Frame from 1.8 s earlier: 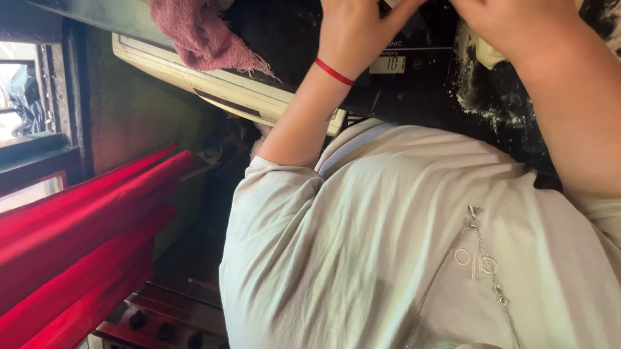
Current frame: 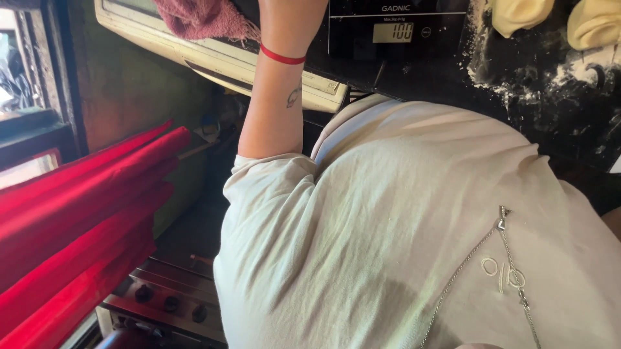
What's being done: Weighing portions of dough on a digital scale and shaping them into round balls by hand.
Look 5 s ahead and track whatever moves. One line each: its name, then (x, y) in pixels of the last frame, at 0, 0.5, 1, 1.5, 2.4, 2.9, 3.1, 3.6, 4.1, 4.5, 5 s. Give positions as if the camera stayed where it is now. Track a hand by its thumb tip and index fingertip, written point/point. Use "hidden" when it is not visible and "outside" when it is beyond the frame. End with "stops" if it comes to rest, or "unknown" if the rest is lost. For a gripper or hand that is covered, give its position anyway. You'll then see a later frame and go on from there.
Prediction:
pale dough portion: (594, 24) (594, 24) hidden hidden outside outside outside (609, 114) (601, 114) outside (601, 116)
lumpy folded dough portion: hidden hidden (518, 68) (512, 71) (502, 76) stops

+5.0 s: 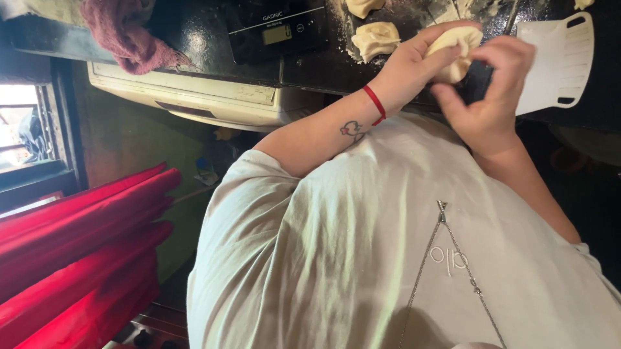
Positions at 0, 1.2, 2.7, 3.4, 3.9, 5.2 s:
pale dough portion: (454, 50) (477, 56) (457, 66) (452, 64) (449, 69) (461, 82)
left hand: (459, 49)/(477, 28) (489, 75)/(488, 36) (470, 63)/(474, 48) (465, 41)/(478, 44) (466, 33)/(475, 57) (490, 62)/(508, 65)
right hand: (444, 72)/(482, 51) (484, 70)/(495, 61) (468, 76)/(485, 63) (467, 82)/(478, 62) (461, 79)/(475, 61) (489, 61)/(442, 73)

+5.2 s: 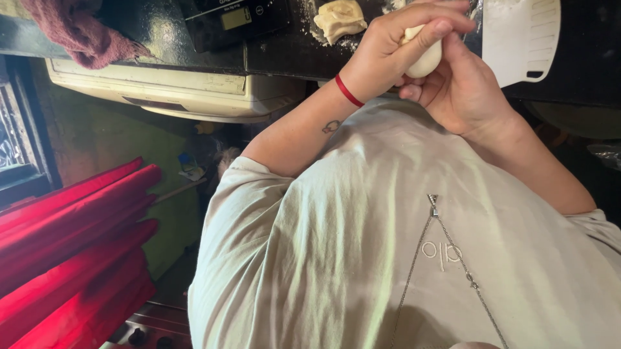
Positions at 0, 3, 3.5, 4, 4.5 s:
white plastic dough scraper: (520, 39) hidden (554, 45) stops
pale dough portion: (422, 52) (441, 51) (451, 47) (429, 46) (418, 49)
left hand: (447, 29)/(467, 31) (447, 66)/(446, 27) (459, 59)/(453, 35) (427, 41)/(429, 27) (414, 34)/(419, 33)

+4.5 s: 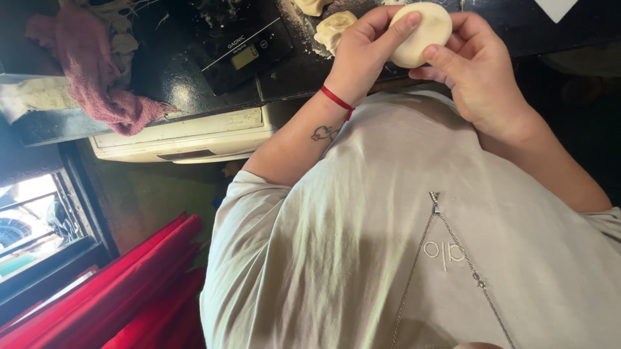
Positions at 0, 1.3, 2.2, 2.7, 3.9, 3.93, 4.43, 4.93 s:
pale dough portion: (420, 34) (396, 53) (424, 33) (395, 43) (386, 60) (386, 60) (372, 65) (364, 43)
left hand: (413, 21)/(417, 20) (401, 41)/(406, 24) (416, 38)/(406, 22) (405, 36)/(416, 18) (380, 30)/(402, 37) (381, 33)/(405, 33) (380, 38)/(401, 40) (353, 17)/(382, 9)
right hand: (434, 40)/(437, 25) (400, 81)/(409, 49) (433, 51)/(454, 22) (395, 68)/(421, 26) (397, 63)/(404, 45) (397, 61)/(401, 46) (384, 61)/(384, 42) (379, 55)/(367, 27)

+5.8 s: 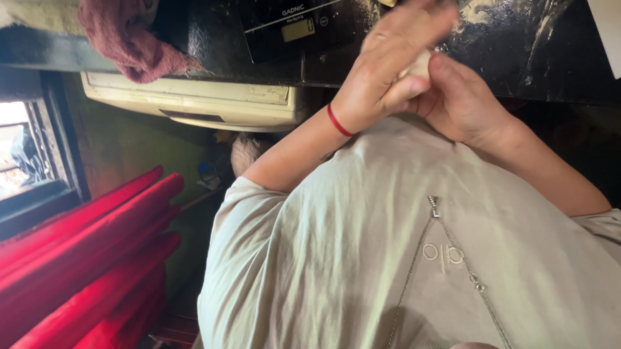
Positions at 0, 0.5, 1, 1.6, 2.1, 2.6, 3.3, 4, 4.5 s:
pale dough portion: (419, 66) (436, 23) outside outside outside stops
pale dough portion: hidden hidden hidden outside outside (492, 18) (513, 32) (509, 40) (498, 42)
left hand: (420, 71)/(449, 31) (329, 82)/(329, 30) (308, 29)/(305, 3) outside outside (495, 36)/(480, 6) (527, 12)/(525, 12) (521, 40)/(532, 23) (520, 39)/(523, 28)

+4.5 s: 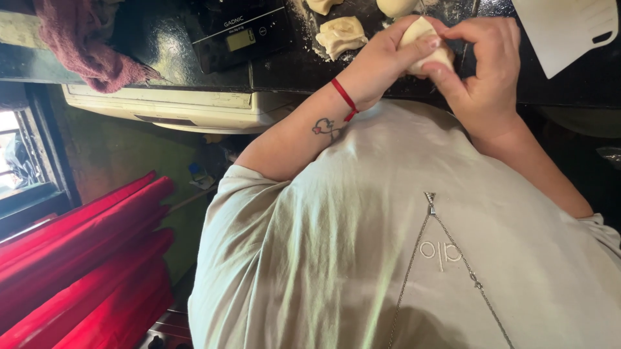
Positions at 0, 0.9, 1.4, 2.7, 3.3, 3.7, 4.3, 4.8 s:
pale dough portion: (425, 46) (418, 45) (411, 64) (407, 64) (435, 53) (408, 52) (397, 75) (396, 84)
left hand: (439, 43)/(444, 32) (427, 42)/(436, 20) (416, 52)/(427, 48) (420, 70)/(427, 52) (429, 72)/(418, 46) (428, 75)/(420, 32) (398, 64)/(419, 59) (399, 63)/(423, 63)
right hand: (434, 59)/(445, 36) (424, 64)/(449, 42) (408, 75)/(441, 49) (409, 82)/(417, 59) (453, 63)/(460, 44) (420, 74)/(419, 63) (405, 88)/(407, 64) (404, 94)/(407, 67)

